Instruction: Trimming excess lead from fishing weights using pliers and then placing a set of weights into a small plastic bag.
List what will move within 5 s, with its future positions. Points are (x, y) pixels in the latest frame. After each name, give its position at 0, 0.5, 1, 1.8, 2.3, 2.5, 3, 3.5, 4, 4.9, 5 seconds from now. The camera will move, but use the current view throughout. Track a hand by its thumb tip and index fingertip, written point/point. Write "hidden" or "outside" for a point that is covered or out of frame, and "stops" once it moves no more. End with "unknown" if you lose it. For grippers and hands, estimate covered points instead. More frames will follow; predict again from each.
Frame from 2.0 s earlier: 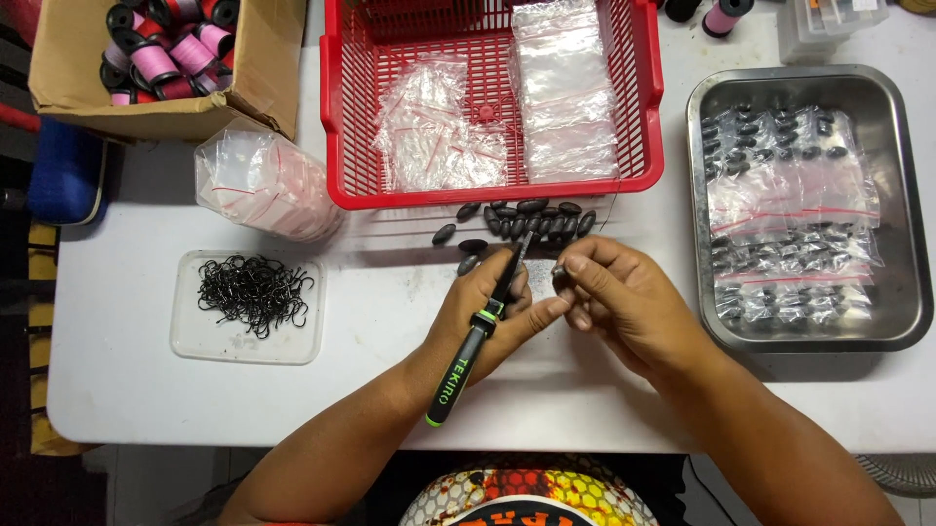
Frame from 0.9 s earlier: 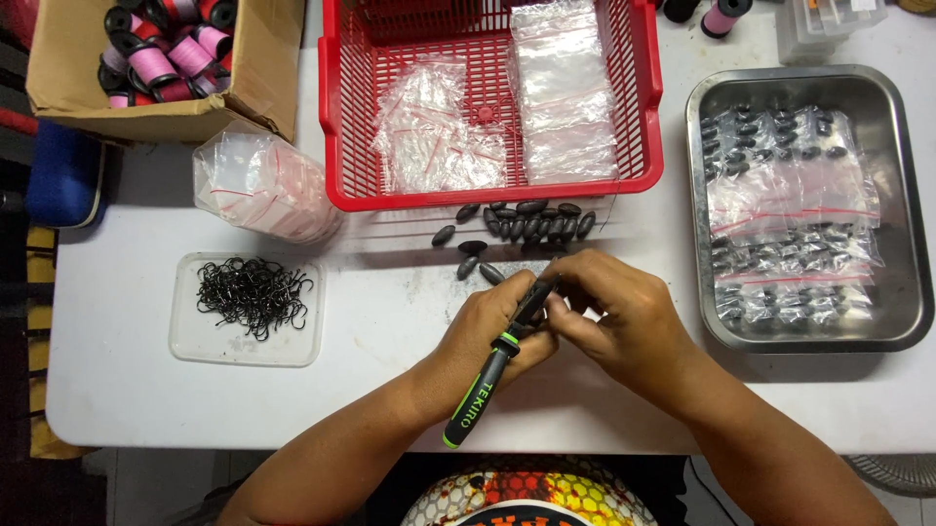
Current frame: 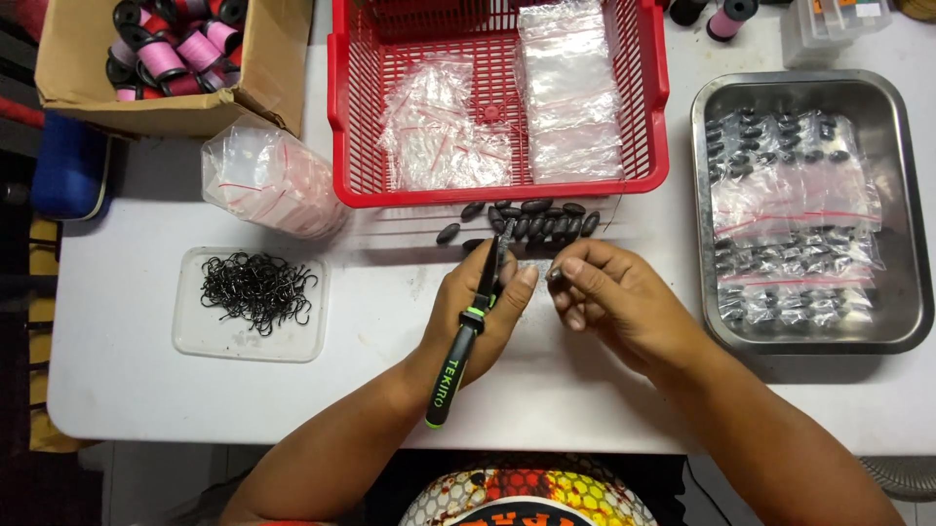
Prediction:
green and black pliers: (471, 320) (476, 321) (471, 320) (499, 342) stops
oval lead fishing weight: (554, 272) (556, 294) (553, 293) (566, 257) (564, 276) (565, 273) (566, 284) (570, 271) (565, 285) (588, 256) (581, 259)
left hand: (526, 268)/(511, 290) (554, 279)/(527, 301) (549, 278)/(527, 306) (556, 312)/(534, 320) stops
right hand: (567, 263)/(554, 272) (559, 295)/(544, 282) (555, 297)/(545, 286) (573, 269)/(565, 248) (556, 282)/(552, 258) (559, 275)/(558, 259) (548, 282)/(548, 273) (570, 271)/(562, 258) (553, 288)/(551, 271) (586, 257)/(581, 240) (576, 265)/(572, 248)

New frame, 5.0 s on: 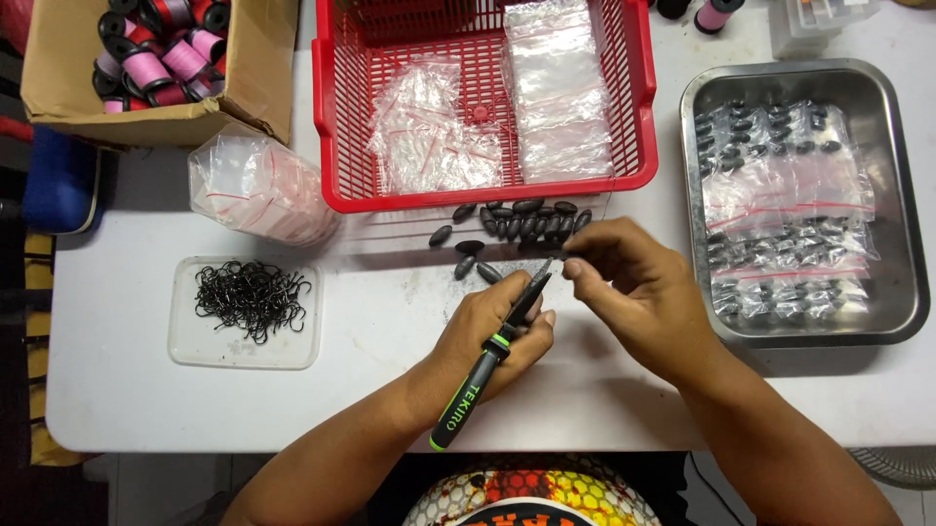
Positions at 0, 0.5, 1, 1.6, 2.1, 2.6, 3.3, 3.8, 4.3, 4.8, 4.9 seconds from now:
green and black pliers: (496, 346) (498, 348) (498, 349) (488, 344) (465, 329) (473, 333) (499, 349) stops
oval lead fishing weight: (572, 257) (560, 271) (557, 279) (588, 245) (550, 279) (555, 279) (552, 292) (556, 295) (561, 263) (558, 268) (552, 295)
left hand: (549, 317)/(530, 323) (549, 320)/(530, 323) (550, 326)/(535, 324) (543, 310)/(525, 318) (532, 279)/(503, 298) (545, 288)/(512, 303) (591, 362)/(531, 323) (596, 368)/(535, 325) (587, 366)/(530, 326) (585, 364)/(527, 326) (602, 360)/(544, 319)
right hand: (568, 264)/(562, 247) (553, 275)/(552, 259) (548, 281)/(550, 265) (596, 243)/(591, 224) (560, 273)/(542, 268) (568, 275)/(553, 257) (534, 293)/(530, 284) (541, 297)/(535, 286) (555, 263)/(556, 253) (553, 270)/(553, 260) (533, 296)/(531, 288)

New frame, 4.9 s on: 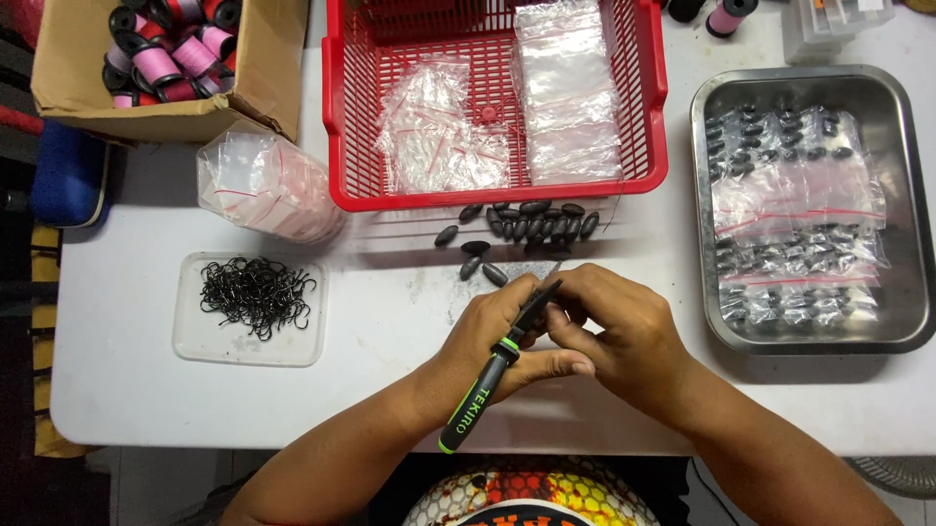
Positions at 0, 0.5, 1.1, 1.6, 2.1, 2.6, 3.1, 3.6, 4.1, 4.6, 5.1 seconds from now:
green and black pliers: (505, 349) (480, 326) (474, 325) (474, 324) (484, 328) (510, 351) (514, 353) (509, 355) (507, 355) (510, 353) (502, 349)
oval lead fishing weight: (559, 297) (576, 269) (553, 297) (557, 287) (573, 264) (564, 273) (558, 298) (556, 297) (560, 294) (567, 282) (580, 252)
left hand: (608, 364)/(551, 321) (554, 293)/(521, 297) (542, 283)/(514, 297) (542, 282)/(517, 295) (542, 292)/(521, 304) (556, 326)/(537, 322) (550, 329)/(536, 319) (554, 331)/(537, 326) (553, 337)/(544, 328) (553, 334)/(541, 332) (552, 327)/(538, 328)
right hand: (539, 298)/(537, 289) (588, 264)/(576, 244) (551, 299)/(536, 284) (562, 293)/(546, 279) (579, 273)/(567, 249) (561, 278)/(559, 258) (546, 304)/(542, 285) (538, 298)/(539, 289) (542, 299)/(540, 280) (560, 280)/(560, 267) (579, 258)/(580, 243)

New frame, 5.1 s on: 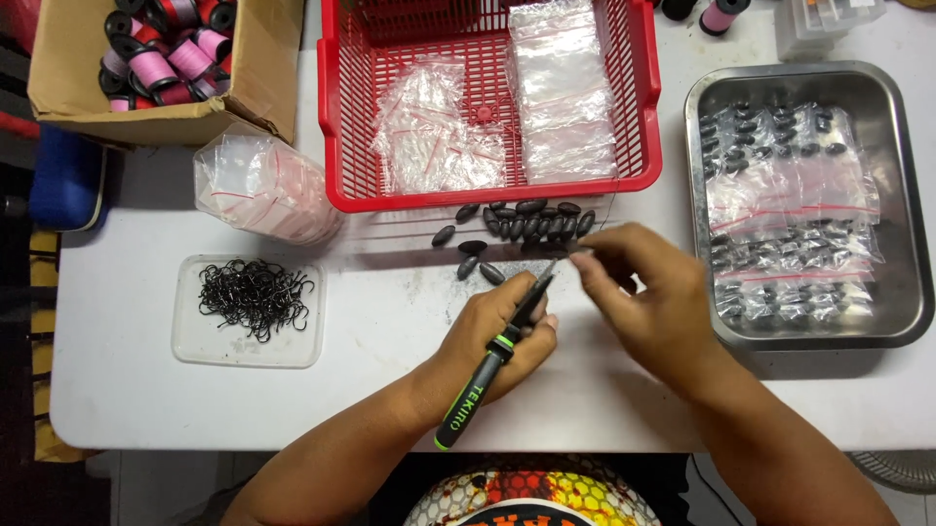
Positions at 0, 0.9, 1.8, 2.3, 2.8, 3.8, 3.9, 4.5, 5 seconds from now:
green and black pliers: (500, 348) (468, 320) (466, 317) (476, 324) (510, 352) (476, 326) (476, 327) (482, 325) (478, 335)
oval lead fishing weight: (576, 250) (551, 286) (551, 288) (564, 268) (563, 281) (551, 288) (551, 289) (567, 283) (587, 258)
left hand: (550, 325)/(536, 326) (540, 284)/(514, 295) (538, 278)/(513, 295) (543, 288)/(521, 300) (553, 330)/(540, 322) (546, 282)/(526, 300) (548, 283)/(526, 302) (552, 291)/(527, 307) (548, 285)/(550, 290)
right hand: (576, 256)/(577, 240) (558, 290)/(541, 279) (563, 285)/(538, 286) (580, 263)/(562, 252) (561, 278)/(550, 259) (555, 281)/(535, 282) (555, 276)/(533, 285) (577, 269)/(551, 280) (597, 256)/(578, 242)

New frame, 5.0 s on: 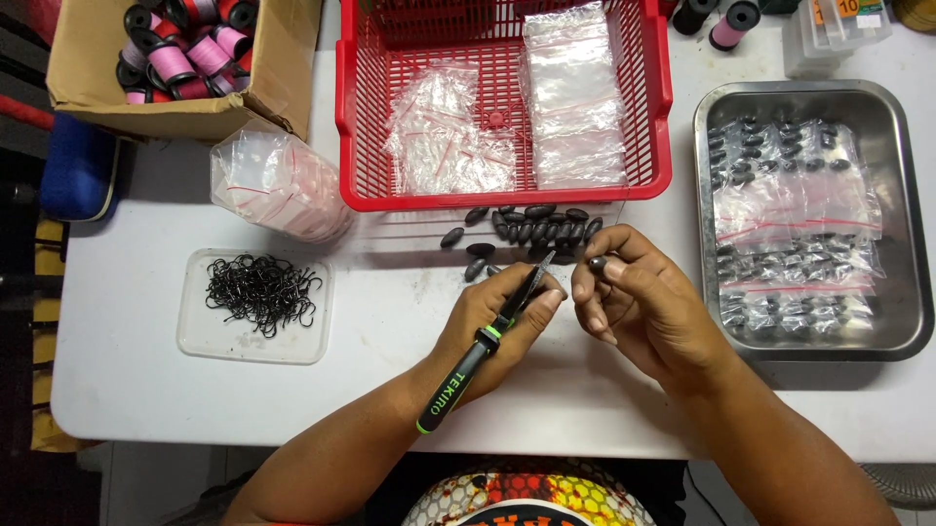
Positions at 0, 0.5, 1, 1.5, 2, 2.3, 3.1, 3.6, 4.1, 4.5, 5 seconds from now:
green and black pliers: (487, 338) (481, 329) (491, 345) (519, 337) (506, 322) (520, 328) (518, 337) (417, 314) (376, 307) stops
oval lead fishing weight: (597, 264) (610, 259) (599, 269) hidden hidden hidden hidden hidden hidden (697, 280) (630, 274)
left hand: (558, 290)/(559, 295) (545, 277)/(559, 280) (551, 293)/(542, 298) (498, 297)/(521, 249) (481, 329)/(478, 318) (484, 317)/(485, 341) (518, 344)/(527, 350) (444, 330)/(411, 302) (400, 317)/(370, 286) (407, 306)/(391, 318) (597, 295)/(618, 257)
right hand: (606, 263)/(587, 249) (626, 253)/(601, 244) (611, 270)/(610, 250) (506, 372)/(501, 355) (530, 355)/(526, 358) (546, 353)/(546, 374) (527, 371)/(542, 399) (555, 358)/(539, 358) (665, 309)/(646, 301) (690, 291)/(719, 272) (631, 292)/(633, 268)

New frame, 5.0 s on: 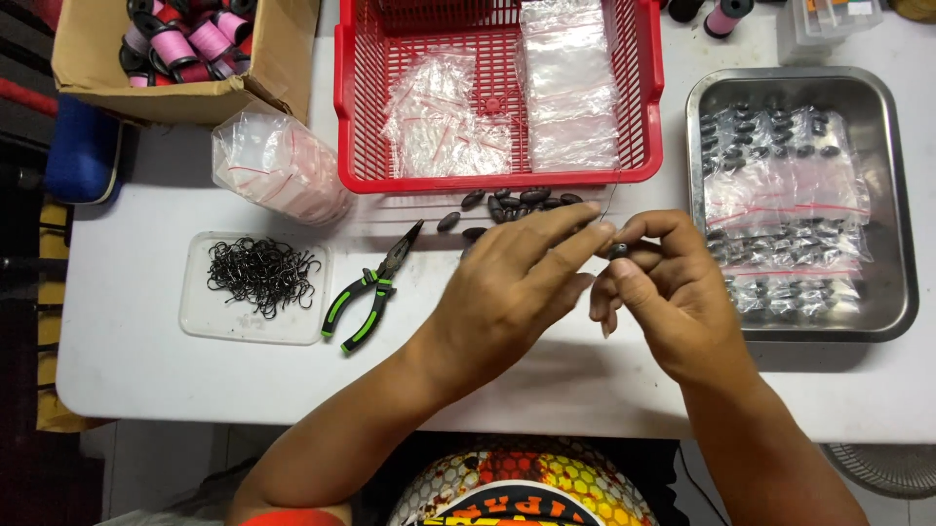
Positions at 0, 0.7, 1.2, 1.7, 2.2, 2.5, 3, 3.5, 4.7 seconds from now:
oval lead fishing weight: (619, 250) (558, 239) (569, 236) (569, 244) (569, 252) (568, 262) (569, 264) (570, 270) hidden
left hand: (586, 269)/(605, 229) (565, 243)/(576, 228) (573, 254)/(575, 211) (563, 243)/(571, 237) (572, 259)/(572, 248) (574, 271)/(575, 258) (571, 279)/(575, 262) (577, 275)/(570, 269) (542, 261)/(543, 244)
right hand: (620, 267)/(622, 244) (567, 250)/(566, 230) (575, 239)/(577, 221) (566, 249)/(565, 240) (568, 254)/(564, 245) (564, 260)/(562, 254) (565, 266)/(573, 259) (564, 260)/(563, 259) (563, 168)/(574, 183)

